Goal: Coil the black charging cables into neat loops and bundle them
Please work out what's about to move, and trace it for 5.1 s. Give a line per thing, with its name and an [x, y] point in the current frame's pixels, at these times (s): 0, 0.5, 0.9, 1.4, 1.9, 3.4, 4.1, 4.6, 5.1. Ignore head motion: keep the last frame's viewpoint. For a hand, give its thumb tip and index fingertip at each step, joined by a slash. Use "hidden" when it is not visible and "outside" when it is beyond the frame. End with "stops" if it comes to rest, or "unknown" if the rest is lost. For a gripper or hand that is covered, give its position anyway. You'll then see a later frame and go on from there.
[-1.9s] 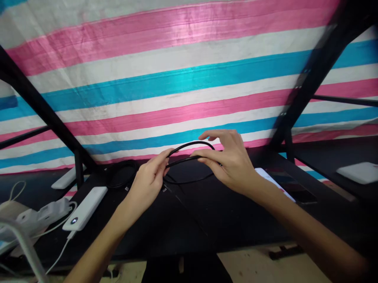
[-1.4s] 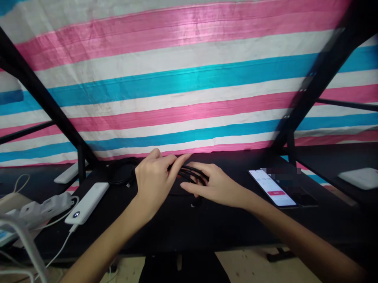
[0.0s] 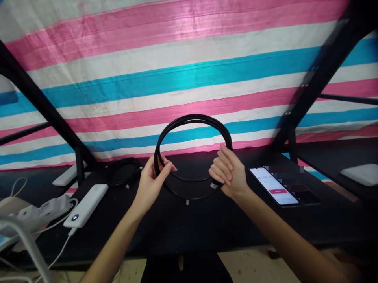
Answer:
black charging cable: [193, 156] [175, 157] [186, 178] [187, 189] [186, 189] [184, 168] stops
left hand: [171, 163]/[168, 160] [146, 157]/[156, 173] [158, 157]/[156, 182] [171, 156]/[158, 181] [161, 156]/[163, 175] [174, 168]/[172, 171] [177, 171]/[172, 163] [173, 168]/[171, 168] [156, 166]/[152, 162]
right hand: [219, 142]/[232, 167] [199, 157]/[203, 169] [208, 155]/[206, 164] [205, 153]/[203, 172] [204, 161]/[211, 180] [195, 169]/[196, 166] [198, 169]/[198, 162] [201, 168]/[201, 166] [202, 167]/[201, 163]

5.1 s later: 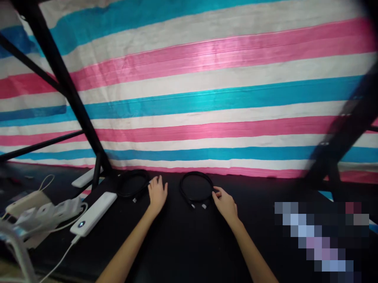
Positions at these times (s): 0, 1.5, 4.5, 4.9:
black charging cable: [132, 183] [126, 163] outside [202, 269]
left hand: [165, 183]/[161, 177] [100, 169]/[108, 171] [154, 225]/[157, 236] [165, 225]/[168, 248]
right hand: [214, 192]/[213, 188] [205, 189]/[207, 181] unknown

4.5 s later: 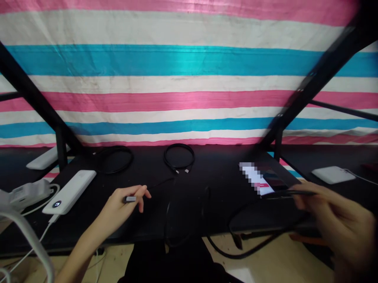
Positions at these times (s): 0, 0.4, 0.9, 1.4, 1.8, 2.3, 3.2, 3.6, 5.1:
black charging cable: [219, 220] [191, 212] [183, 214] [188, 186] [185, 180] [184, 180] [190, 167] [170, 147] [181, 150]
left hand: [146, 189]/[149, 198] [157, 187]/[161, 204] [148, 171]/[159, 192] [184, 184]/[186, 177] [196, 190]/[193, 180] [176, 168]/[178, 171] [172, 153]/[172, 165] [133, 135]/[147, 148] [174, 155]/[167, 151]

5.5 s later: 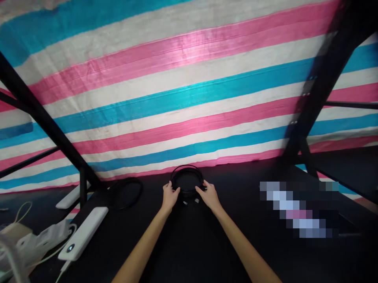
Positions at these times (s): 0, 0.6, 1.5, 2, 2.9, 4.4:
black charging cable: [187, 180] [188, 182] [192, 178] [186, 186] [188, 207] [186, 200]
left hand: [179, 187]/[174, 181] [176, 182]/[173, 180] [181, 179]/[179, 175] [170, 183]/[169, 186] [175, 188]/[183, 201] [176, 200]/[180, 204]
right hand: [197, 187]/[200, 182] [200, 186]/[204, 179] [199, 188]/[201, 187] [200, 178]/[200, 184] [197, 183]/[189, 186] [204, 184]/[195, 187]

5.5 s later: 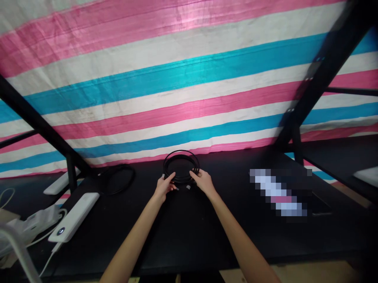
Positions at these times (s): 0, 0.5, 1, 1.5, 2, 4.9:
black charging cable: [117, 180] [117, 180] [111, 181] [82, 197] [102, 223] [251, 253]
left hand: [177, 172]/[172, 177] [168, 178]/[160, 174] [132, 183]/[130, 183] [85, 200]/[90, 220] [74, 225]/[76, 256] unknown
right hand: [190, 171]/[191, 172] [190, 173]/[192, 171] [195, 170]/[198, 165] [183, 172]/[182, 168] [170, 205]/[168, 208] unknown

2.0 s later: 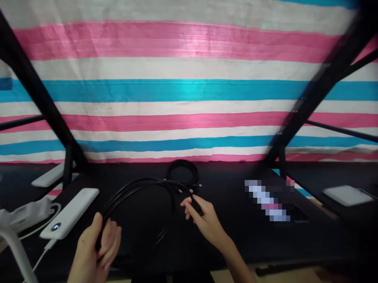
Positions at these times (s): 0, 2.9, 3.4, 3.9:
black charging cable: [145, 208] [244, 258] [226, 230] [213, 233]
right hand: [186, 202]/[182, 206] outside outside [239, 229]/[234, 225]

